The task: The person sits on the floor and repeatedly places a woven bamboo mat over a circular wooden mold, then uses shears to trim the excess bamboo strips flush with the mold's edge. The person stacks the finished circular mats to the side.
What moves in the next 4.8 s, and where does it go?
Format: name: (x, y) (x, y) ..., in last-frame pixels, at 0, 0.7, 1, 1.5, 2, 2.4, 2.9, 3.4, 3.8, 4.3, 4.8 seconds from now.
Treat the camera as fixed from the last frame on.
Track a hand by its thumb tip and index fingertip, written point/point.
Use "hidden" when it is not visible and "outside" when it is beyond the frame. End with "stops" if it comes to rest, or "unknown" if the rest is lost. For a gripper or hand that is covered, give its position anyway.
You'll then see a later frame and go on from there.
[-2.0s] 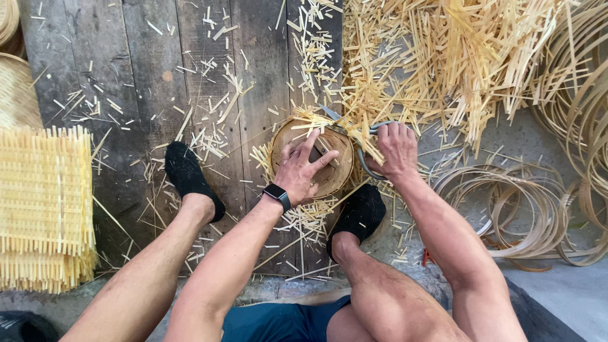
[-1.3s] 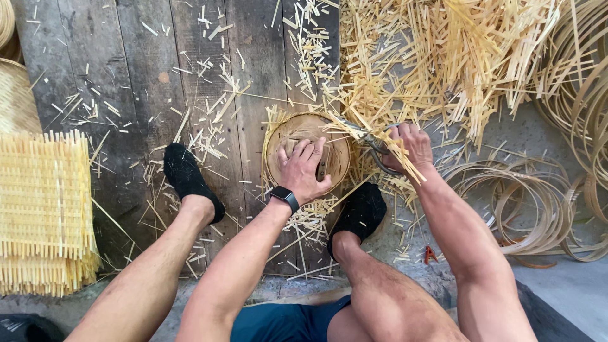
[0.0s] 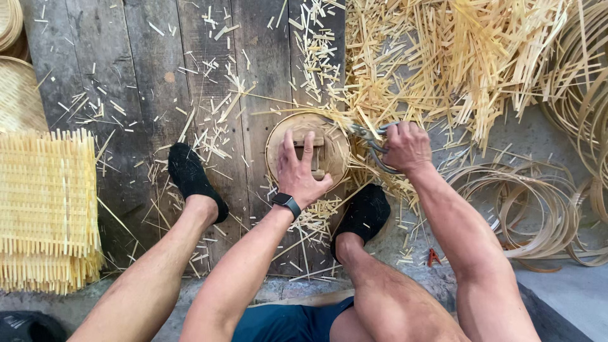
metal shears: (371, 139) (361, 131) (372, 136) (422, 192) (453, 90) (434, 106) stops
round wooden mold: (308, 154) (313, 154) (312, 156) (296, 134) (314, 151) (329, 141) (328, 144) (319, 146) (323, 130) (320, 126) (345, 130)
round woven bamboo tray: (308, 154) (313, 154) (312, 156) (296, 134) (314, 151) (330, 141) (331, 144) (322, 147) (328, 131) (326, 130) (345, 128)
left hand: (328, 175)/(310, 129) (318, 187)/(332, 143) (314, 194)/(334, 149) (324, 147)/(284, 110) (306, 130)/(282, 99) (327, 97)/(319, 94) (322, 99)/(314, 92) (283, 131)/(278, 130) (292, 160)/(293, 156) (288, 152)/(287, 147) (300, 152)/(297, 127)
right hand: (385, 137)/(394, 132) (375, 143)/(390, 125) (392, 140)/(400, 138) (424, 207)/(433, 202) (449, 103)/(463, 110) (370, 129)/(377, 122) (361, 130)/(362, 129) (356, 150)/(354, 153) (352, 153)/(348, 154) (352, 149)/(365, 138) (334, 150)/(369, 118)

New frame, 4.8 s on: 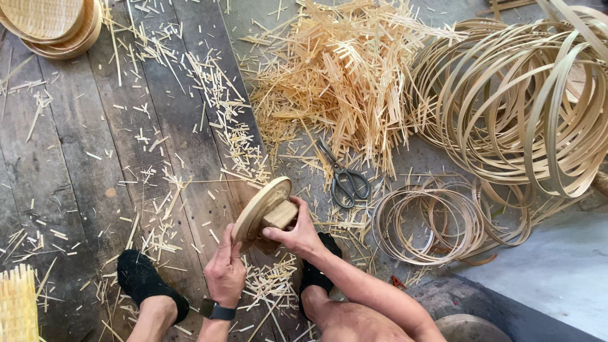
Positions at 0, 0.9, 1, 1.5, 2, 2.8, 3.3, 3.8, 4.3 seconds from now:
round wooden mold: (270, 213) (262, 223) (260, 236) (311, 211) (284, 228) (238, 233) (231, 231) stops
round woven bamboo tray: (258, 209) (253, 210) (240, 228) (234, 257) (110, 6) (110, 6) hidden hidden hidden
woven bamboo mat: (17, 305) (17, 305) (17, 305) (17, 305) (17, 305) outside outside (8, 287) outside
left hand: (238, 244)/(228, 223) (239, 215)/(238, 207) (223, 218)/(225, 214) (216, 278)/(222, 282) (264, 219)/(273, 223) (32, 340)/outside outside (91, 307)/(57, 292) outside
right hand: (266, 232)/(289, 199) (256, 257)/(274, 213) (262, 259)/(278, 215) (326, 232)/(338, 196) (313, 233)/(304, 207) (273, 229)/(266, 229) (293, 223)/(286, 223) (298, 227)/(291, 231) (304, 226)/(297, 229)

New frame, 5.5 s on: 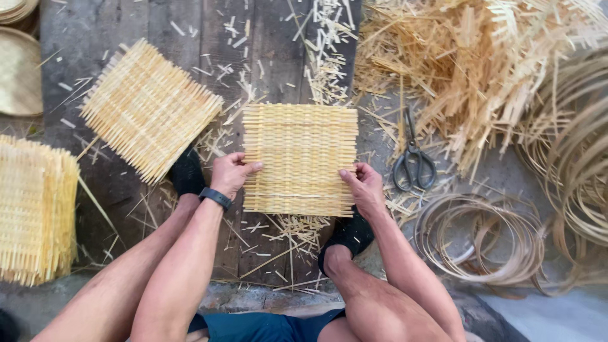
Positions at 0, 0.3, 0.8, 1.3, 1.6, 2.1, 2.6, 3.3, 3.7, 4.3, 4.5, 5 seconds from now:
thin bamboo hoop: hidden hidden (494, 243) (386, 197) (330, 176) (308, 176) (302, 163) (306, 162) (303, 162) (296, 162) (289, 159) (298, 154)
left hand: (260, 165)/(255, 157) (256, 161)/(249, 146) (223, 143)/(198, 129) (353, 135)/(360, 138) (269, 136)/(283, 149) (250, 131)/(253, 141) (262, 157)/(259, 147) (264, 156)/(260, 153) (263, 158)/(259, 154) (257, 161)/(254, 156) (264, 138)/(257, 131) (293, 113)/(293, 109)
right hand: (341, 171)/(344, 167) (406, 183)/(416, 180) (531, 259)/(531, 259) (459, 169)/(463, 164) (425, 120)/(399, 134) (376, 144)/(361, 151) (347, 159)/(353, 151) (351, 160)/(357, 154) (347, 159)/(352, 152) (337, 160)/(342, 156) (296, 181)/(309, 145) (270, 197)/(271, 163)

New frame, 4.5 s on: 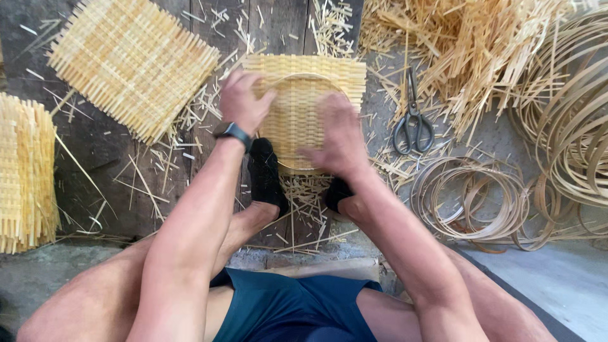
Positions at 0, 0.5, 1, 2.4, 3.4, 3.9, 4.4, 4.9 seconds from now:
metal shears: (413, 118) (413, 118) (413, 118) (399, 134) (371, 133) (372, 130) (362, 126) (359, 125)
round wooden mold: hidden hidden hidden (304, 135) (322, 132) (329, 135) (329, 142) (321, 138)
woven bamboo mat: (304, 114) (317, 112) (309, 122) (301, 134) (319, 133) (325, 136) (325, 142) (317, 138)
left hand: (272, 99)/(263, 91) (307, 71)/(305, 68) (306, 66)/(297, 82) (324, 146)/(295, 101) (341, 153)/(320, 105) (339, 162)/(341, 111) (327, 171)/(348, 123) (340, 155)/(338, 115)
right hand: (310, 146)/(326, 107) (280, 163)/(283, 126) (327, 73)/(325, 75) (395, 159)/(409, 147) (383, 142)/(394, 137) (387, 138)/(399, 132) (380, 137)/(396, 128) (376, 138)/(389, 128)

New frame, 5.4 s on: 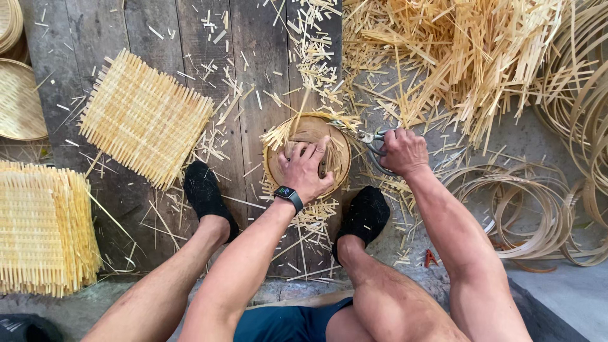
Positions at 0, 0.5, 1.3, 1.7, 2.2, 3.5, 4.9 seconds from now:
metal shears: (367, 140) (366, 143) (349, 135) (360, 140) (357, 137) (367, 148) (432, 119)
left hand: (329, 176)/(326, 136) (316, 187)/(331, 156) (326, 170)/(288, 137) (320, 182)/(304, 136) (313, 191)/(323, 143) (317, 193)/(326, 158) (290, 139)/(291, 115)
right hand: (386, 147)/(392, 140) (378, 142)/(387, 136) (364, 151)/(378, 135) (377, 149)/(389, 139) (370, 149)/(388, 134) (375, 151)/(393, 141) (391, 150)/(409, 127)

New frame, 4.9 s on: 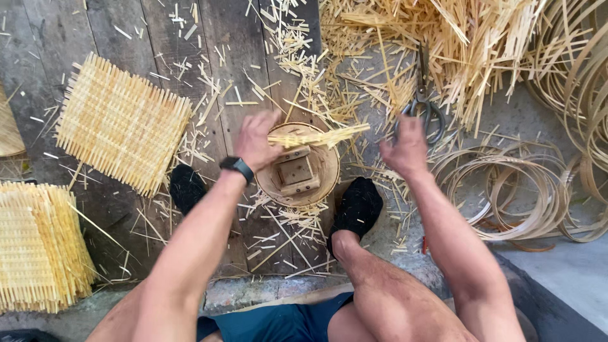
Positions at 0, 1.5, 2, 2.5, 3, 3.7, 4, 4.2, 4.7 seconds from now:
round wooden mold: (297, 166) (302, 170) (299, 170) (299, 165) (300, 155) (322, 170) (323, 164) (338, 177) (368, 179)
woven bamboo mat: (297, 166) (302, 170) (299, 170) (299, 165) (300, 155) (317, 161) (308, 159) (270, 156) outside
left hand: (279, 139)/(278, 115) (292, 124)/(286, 123) (265, 157)/(260, 154) (275, 184)/(281, 184) (284, 187)/(288, 183) (308, 176)/(303, 152) (287, 165)/(292, 145) (234, 148)/(244, 145) (251, 98)/(240, 84)
right hand: (385, 142)/(402, 118) (335, 156)/(339, 153) (336, 175)/(335, 174) (333, 183)/(330, 183) (331, 179)/(334, 178) (318, 184)/(342, 157) (323, 184)/(339, 158) (357, 183)/(356, 155) (388, 187)/(383, 166)

